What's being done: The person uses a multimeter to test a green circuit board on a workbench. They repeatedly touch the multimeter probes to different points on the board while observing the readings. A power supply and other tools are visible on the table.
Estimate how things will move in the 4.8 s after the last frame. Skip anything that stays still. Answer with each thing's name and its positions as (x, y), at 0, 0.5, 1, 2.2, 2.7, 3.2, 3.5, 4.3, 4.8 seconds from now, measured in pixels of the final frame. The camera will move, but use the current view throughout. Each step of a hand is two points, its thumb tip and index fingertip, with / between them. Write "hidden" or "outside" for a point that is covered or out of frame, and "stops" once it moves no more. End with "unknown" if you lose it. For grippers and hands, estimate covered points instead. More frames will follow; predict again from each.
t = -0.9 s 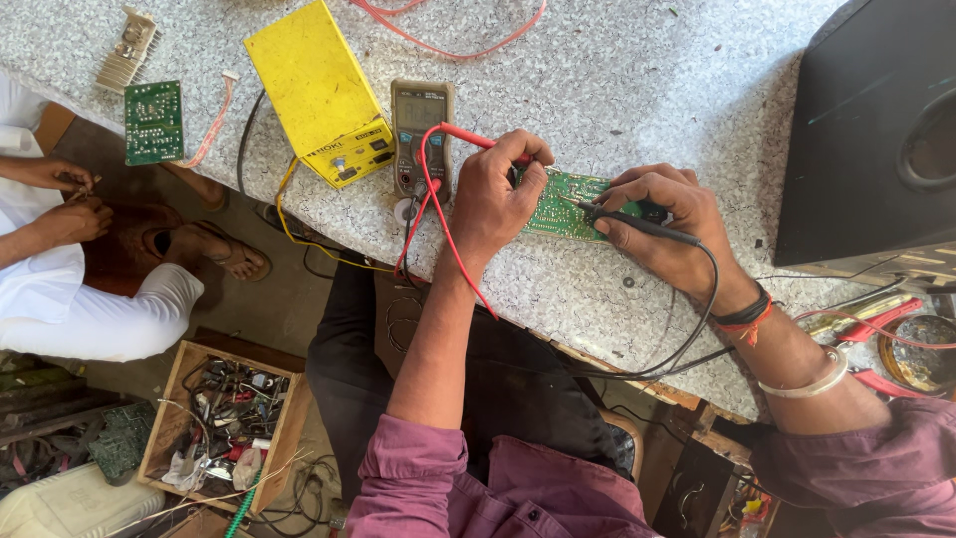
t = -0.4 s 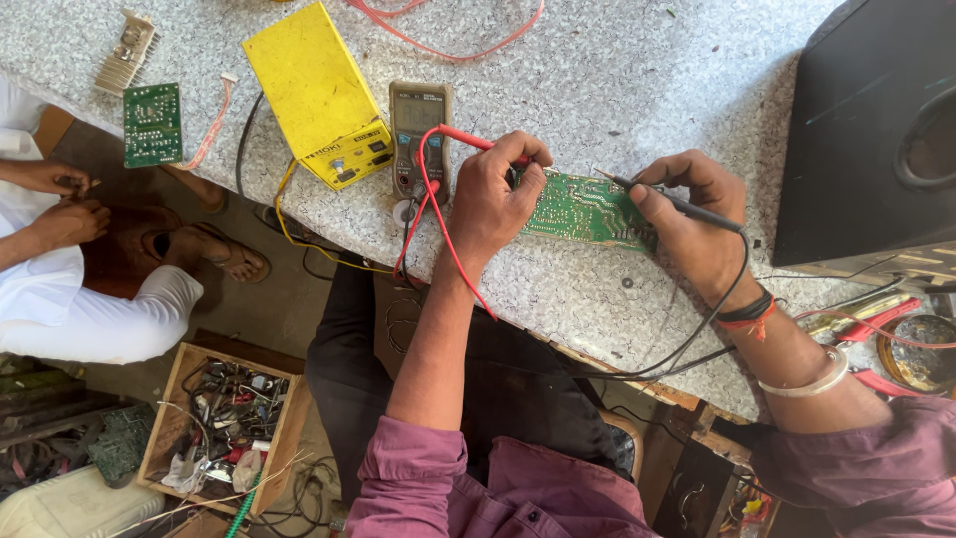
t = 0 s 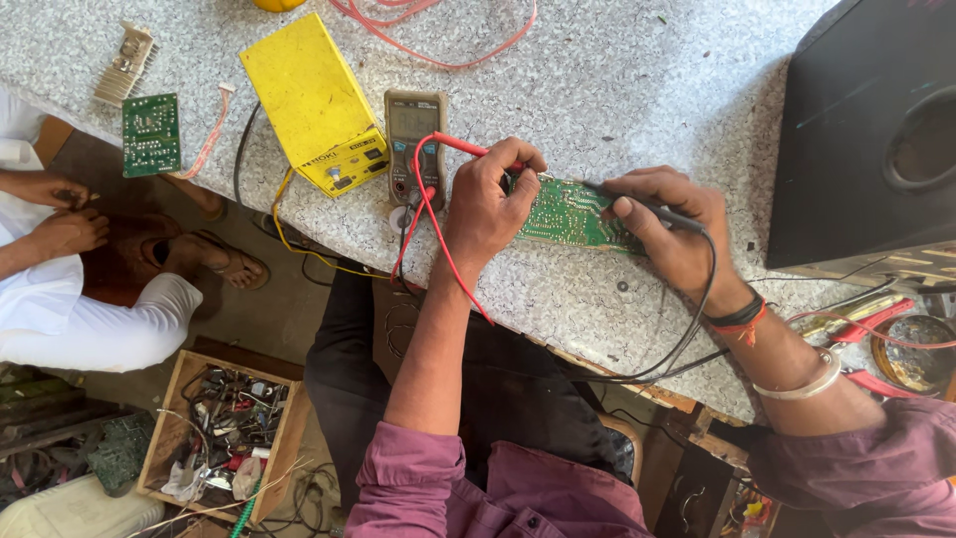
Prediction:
black multimeter probe: (648, 208) (632, 218) (690, 213) (720, 231) (725, 232) (724, 226) (718, 220) (712, 208) (709, 206)
right hand: (619, 205)/(611, 194) (614, 212)/(598, 202) (672, 210)/(643, 202) (701, 226)/(678, 223) (705, 228)/(681, 224) (705, 218)/(681, 218) (700, 211)/(676, 210) (698, 197)/(677, 204) (696, 191)/(673, 198)

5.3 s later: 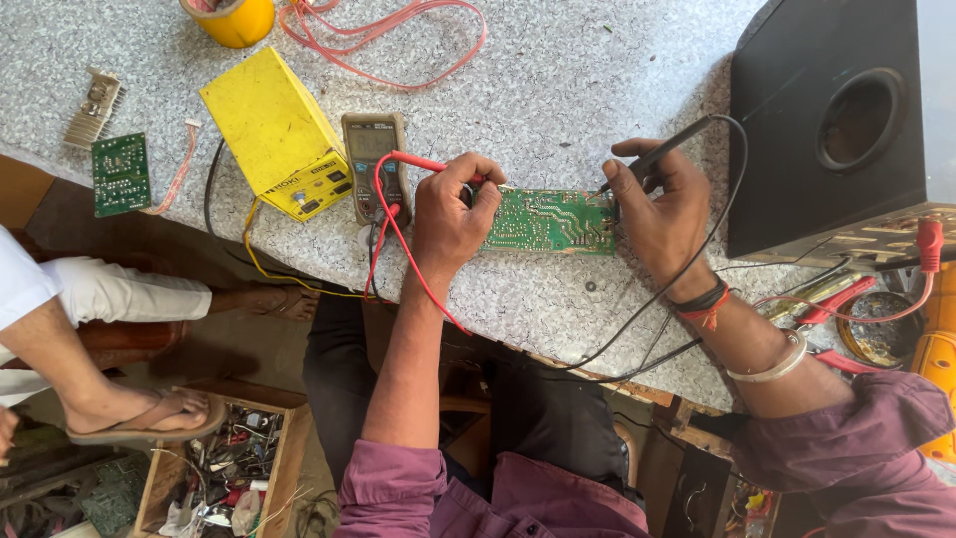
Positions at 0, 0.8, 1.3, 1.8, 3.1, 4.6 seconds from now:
black multimeter probe: (654, 154) (646, 152) (649, 150) (618, 204) (592, 212) (587, 215)
right hand: (606, 165)/(617, 150) (602, 167)/(601, 162) (603, 165)/(603, 162) (573, 210)/(573, 191) (574, 223)/(569, 205) (569, 225)/(560, 210)

